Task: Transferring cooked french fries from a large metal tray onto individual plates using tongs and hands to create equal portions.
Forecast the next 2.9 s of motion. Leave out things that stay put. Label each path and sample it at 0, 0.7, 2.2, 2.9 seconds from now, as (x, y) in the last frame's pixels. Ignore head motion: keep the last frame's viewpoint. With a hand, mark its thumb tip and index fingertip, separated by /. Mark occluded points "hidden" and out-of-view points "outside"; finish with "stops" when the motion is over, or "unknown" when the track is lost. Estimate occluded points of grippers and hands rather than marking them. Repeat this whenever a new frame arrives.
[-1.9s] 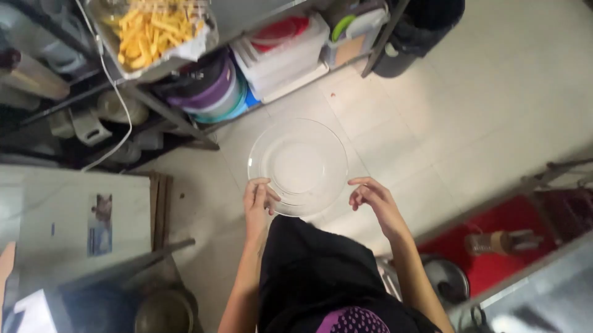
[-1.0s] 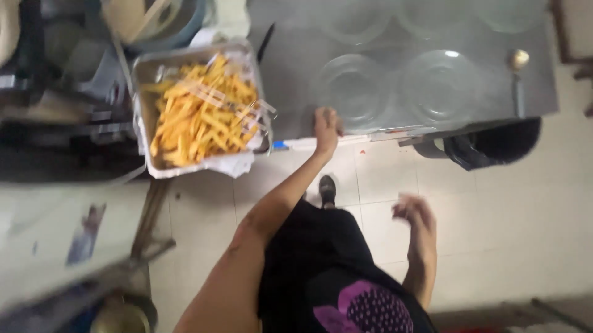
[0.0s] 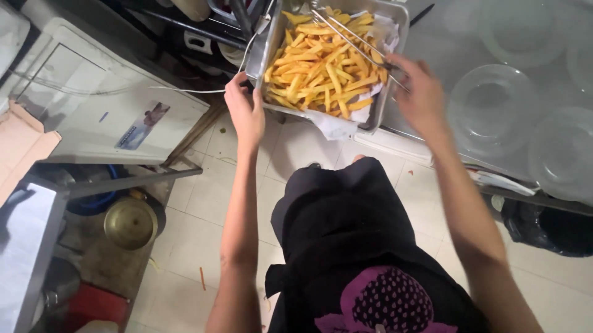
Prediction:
metal tongs with spiral tips: (363, 48) (415, 98) (394, 91) (396, 95)
square metal tray of fries: (326, 63) (342, 79) (351, 74) (353, 70)
bunch of french fries: hidden hidden (369, 15) (378, 29)
left hand: (254, 91)/(247, 75) (273, 104)/(272, 79) (283, 105)/(275, 78) (289, 97)/(276, 69)
right hand: (400, 88)/(388, 56) (441, 133)/(433, 98) (421, 148)/(425, 108) (413, 145)/(424, 112)

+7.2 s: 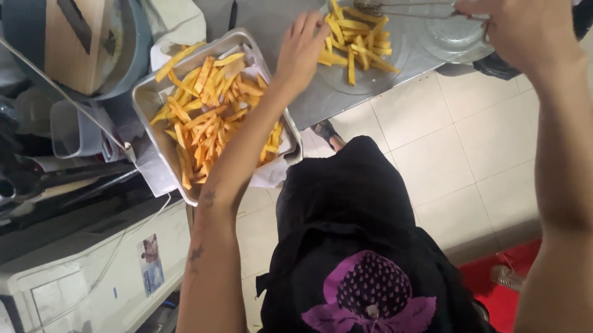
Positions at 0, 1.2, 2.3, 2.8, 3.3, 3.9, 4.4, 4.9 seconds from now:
metal tongs with spiral tips: (422, 9) (408, 54) (231, 157) (230, 169) (244, 126) (248, 124) (276, 43) outside
bunch of french fries: hidden hidden hidden (211, 139) (197, 98) (204, 81) (232, 14) outside
left hand: (301, 50)/(325, 32) (312, 120)/(301, 102) (171, 202)/(168, 188) (172, 202)/(166, 189) (173, 201)/(168, 189) (174, 199)/(169, 187) stops
right hand: (504, 13)/outside (436, 110)/(441, 74) (267, 161)/(253, 145) (262, 188)/(250, 163) (292, 145)/(275, 131) (292, 142)/(274, 128) (318, 71)/(296, 57) outside

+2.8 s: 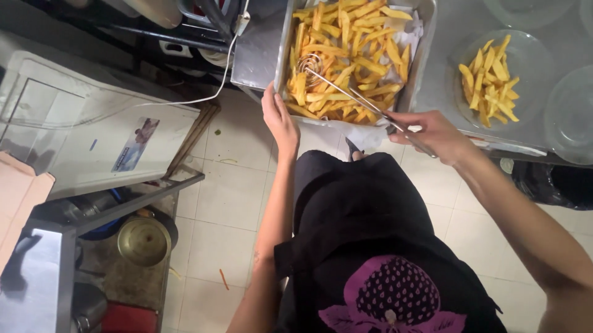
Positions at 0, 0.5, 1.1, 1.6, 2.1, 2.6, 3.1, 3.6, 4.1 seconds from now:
metal tongs with spiral tips: (366, 104) (420, 75) (428, 75) (548, 21) outside outside outside (591, 87) outside
bunch of french fries: (320, 72) (343, 26) (365, 17) outside outside outside stops
left hand: (274, 95)/(275, 80) (275, 95)/(274, 82) (277, 95)/(275, 82) (278, 95)/(274, 82) (280, 94)/(276, 82) (279, 96)/(275, 83) (279, 95)/(275, 82) (280, 97)/(275, 84) (309, 97)/(299, 86)
right hand: (387, 139)/(384, 111) (456, 119)/(440, 99) (460, 117)/(444, 95) (571, 69)/(540, 47) outside outside (572, 105)/outside (566, 125)/(589, 120) outside

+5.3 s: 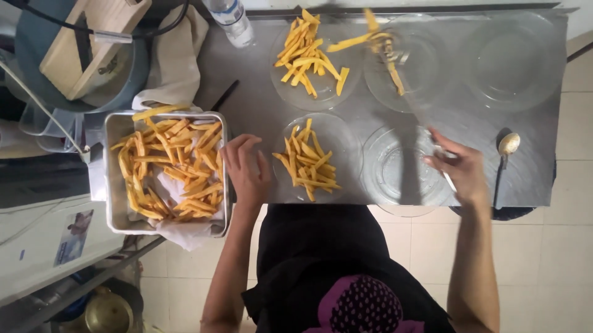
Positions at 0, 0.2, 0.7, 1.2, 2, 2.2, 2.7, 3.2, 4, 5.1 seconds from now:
metal tongs with spiral tips: (417, 113) (442, 115) (461, 137) (478, 124) (366, 111) (365, 115) (267, 174) (178, 155) (188, 196) (348, 217)
square metal tray of fries: (168, 174) (168, 174) (168, 174) (168, 174) (168, 174) (168, 174) (168, 174) (170, 178) (164, 193) (183, 181)
bunch of french fries: hidden hidden hidden hidden hidden hidden hidden hidden (162, 177) (295, 161)
left hand: (256, 150)/(259, 141) (282, 123)/(292, 108) (340, 83)/(328, 75) (383, 86)/(403, 70) (299, 89)/(304, 69) (307, 99)/(304, 80) (176, 243)/(161, 240) (186, 238)/(148, 230) (151, 258)/(123, 232) (177, 245)/(151, 231)
right hand: (423, 160)/(434, 130) (445, 163)/(458, 136) (452, 185)/(475, 159) (456, 178)/(482, 155) (379, 154)/(384, 128) (374, 152)/(382, 127) (311, 213)/(298, 180) (206, 164)/(170, 139) (232, 215)/(210, 199) (362, 264)/(350, 225)

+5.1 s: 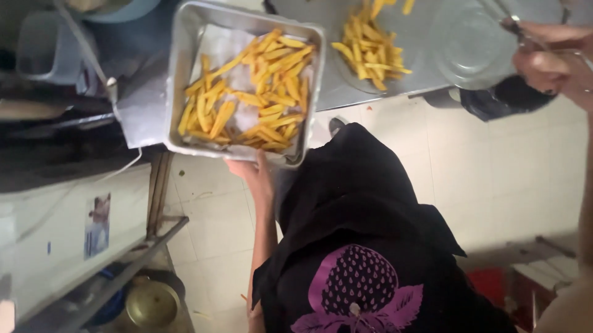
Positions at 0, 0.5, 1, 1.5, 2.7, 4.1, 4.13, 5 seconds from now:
metal tongs with spiral tips: (500, 17) (504, 68) (443, 89) (321, 63) (329, 110) (521, 81) (520, 81) (348, 146)
square metal tray of fries: (246, 85) (244, 89) (246, 96) (247, 112) (255, 113) (257, 95) (256, 95) (272, 115)
bunch of french fries: (394, 5) (467, 49) stops
left hand: (259, 154)/(223, 149) (263, 153)/(225, 145) (260, 159)/(232, 153) (248, 179)/(224, 153) (254, 174)/(221, 154) (263, 158)/(249, 140) (263, 158)/(249, 139) (273, 176)/(270, 154)
right hand: (529, 63)/(498, 32) (527, 116)/(533, 89) (470, 136)/(480, 79) (374, 60)/(334, 37) (381, 120)/(349, 99) (534, 119)/(547, 89) (530, 119)/(543, 90) (393, 173)/(369, 139)

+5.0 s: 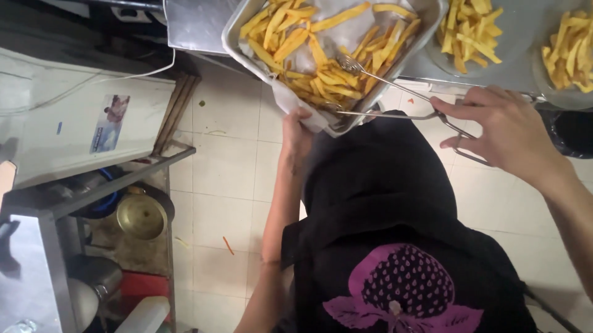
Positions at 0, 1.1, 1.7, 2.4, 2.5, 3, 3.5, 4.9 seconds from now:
metal tongs with spiral tips: (408, 104) (381, 111) (557, 54) outside outside outside (410, 16) (450, 28)
square metal tray of fries: (329, 48) (333, 46) (333, 18) outside outside (341, 1) (361, 14) (321, 17)
bunch of french fries: (329, 85) (329, 82) outside outside outside outside outside hidden
left hand: (309, 114)/(312, 92) (319, 108)/(320, 90) (325, 100)/(322, 80) (346, 77)/(334, 65) (350, 75)/(336, 65) (348, 74)/(338, 65) (322, 46)/(293, 41) (298, 82)/(278, 72)
right hand: (446, 149)/(436, 102) (411, 152)/(407, 119) (573, 98)/(544, 72) outside outside outside (464, 69)/(458, 12) (482, 84)/(484, 44)

